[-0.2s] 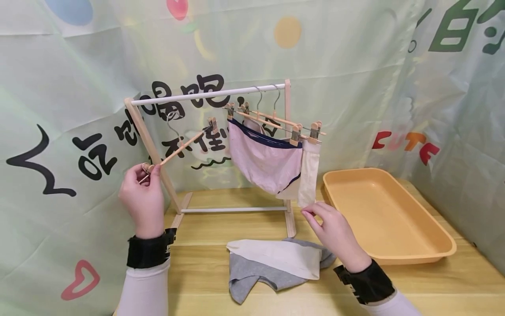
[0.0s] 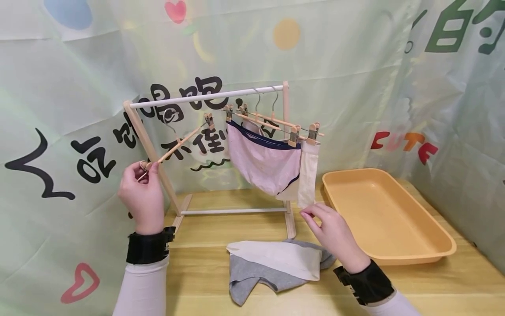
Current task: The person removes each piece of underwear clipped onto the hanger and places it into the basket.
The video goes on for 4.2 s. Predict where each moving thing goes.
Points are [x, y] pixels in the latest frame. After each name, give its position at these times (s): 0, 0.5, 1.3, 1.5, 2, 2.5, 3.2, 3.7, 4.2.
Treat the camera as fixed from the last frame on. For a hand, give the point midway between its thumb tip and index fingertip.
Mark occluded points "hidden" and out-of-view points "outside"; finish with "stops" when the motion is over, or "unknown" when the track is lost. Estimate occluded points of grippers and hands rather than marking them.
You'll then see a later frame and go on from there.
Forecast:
wooden clip hanger: [177, 146] [168, 135] [157, 129] [156, 128] [158, 129] [157, 129] [158, 130] [163, 133] [163, 133]
left hand: [153, 163] [142, 153] [130, 142] [130, 142] [131, 143] [129, 141] [132, 140] [136, 142] [138, 143]

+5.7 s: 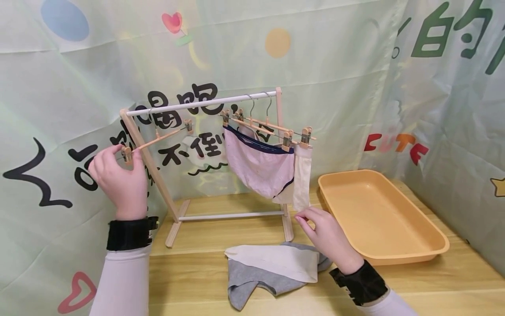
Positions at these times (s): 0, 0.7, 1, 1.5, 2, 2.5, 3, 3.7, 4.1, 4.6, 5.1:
left hand: [132, 148] [161, 161] [173, 169] [188, 181] [204, 193] [213, 200] [226, 207] [243, 217] [248, 220] stops
right hand: [301, 220] [301, 220] [301, 221] [300, 222] [290, 231] [280, 241] [276, 250] [273, 266] [271, 268] [271, 271] [275, 271]

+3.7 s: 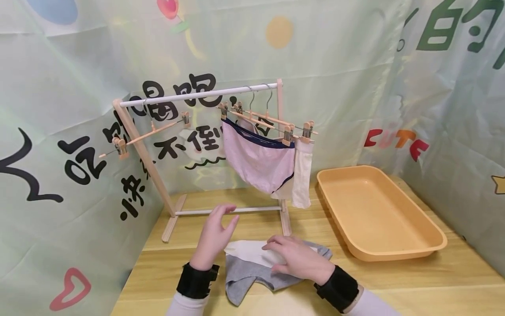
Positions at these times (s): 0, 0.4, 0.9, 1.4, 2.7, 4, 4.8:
gray and white underwear: [266, 266] [266, 266] [266, 266] [266, 266] [269, 241] [350, 196] [370, 201]
right hand: [271, 263] [270, 265] [269, 268] [274, 268] [292, 238] [368, 176] [382, 183]

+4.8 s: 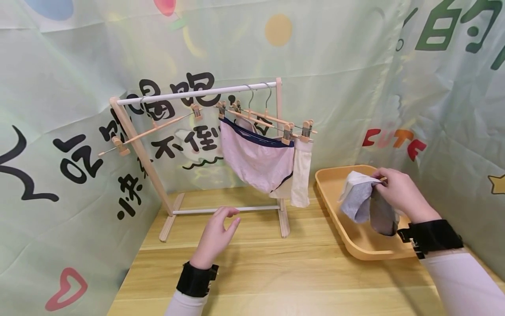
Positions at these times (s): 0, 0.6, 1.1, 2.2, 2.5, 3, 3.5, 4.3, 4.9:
gray and white underwear: [368, 201] [368, 210] [367, 218] [366, 220] [367, 221] [380, 226] stops
right hand: [380, 182] [375, 195] [375, 207] [375, 212] [372, 207] [359, 200] [344, 200] [317, 200] [305, 210]

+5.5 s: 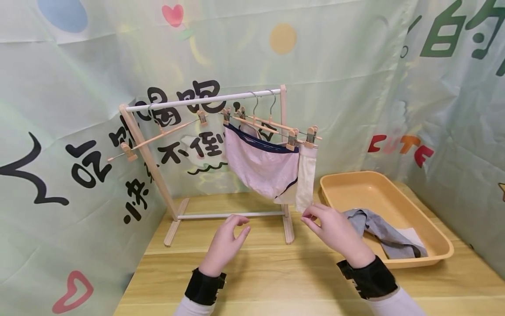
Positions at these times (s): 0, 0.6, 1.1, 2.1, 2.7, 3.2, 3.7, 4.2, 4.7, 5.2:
pink underwear with navy trim: [261, 165] [261, 165] [261, 165] [261, 165] [261, 165] [261, 165] [273, 178] [253, 167] [239, 161] [233, 158]
wooden clip hanger: [256, 126] [256, 126] [256, 126] [256, 126] [256, 126] [256, 126] [254, 126] [251, 126] [249, 127] [243, 127]
left hand: [254, 226] [259, 227] [265, 216] [291, 134] [300, 131] [303, 135] [300, 140] [296, 142] [287, 145] [271, 140]
right hand: [307, 221] [304, 226] [303, 226] [302, 228] [303, 228] [302, 228] [301, 229] stops

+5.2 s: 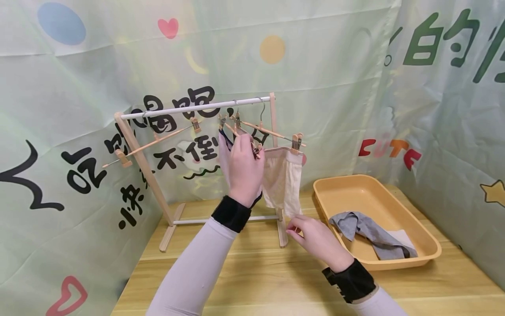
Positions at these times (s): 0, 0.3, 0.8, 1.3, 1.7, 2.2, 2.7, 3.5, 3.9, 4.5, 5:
pink underwear with navy trim: [226, 162] [247, 192] [232, 198] [222, 180] [217, 177] [212, 177] [209, 173] [207, 182] [212, 193] [219, 208] [223, 214]
wooden clip hanger: [234, 133] [230, 134] [222, 138] [214, 139] [207, 140] [202, 139] [200, 134] [199, 146] [204, 156] [215, 168] [222, 177]
left hand: [262, 144] [249, 147] [232, 150] [215, 150] [205, 150] [193, 146] [183, 146] [176, 166] [177, 178] [171, 189] [177, 197]

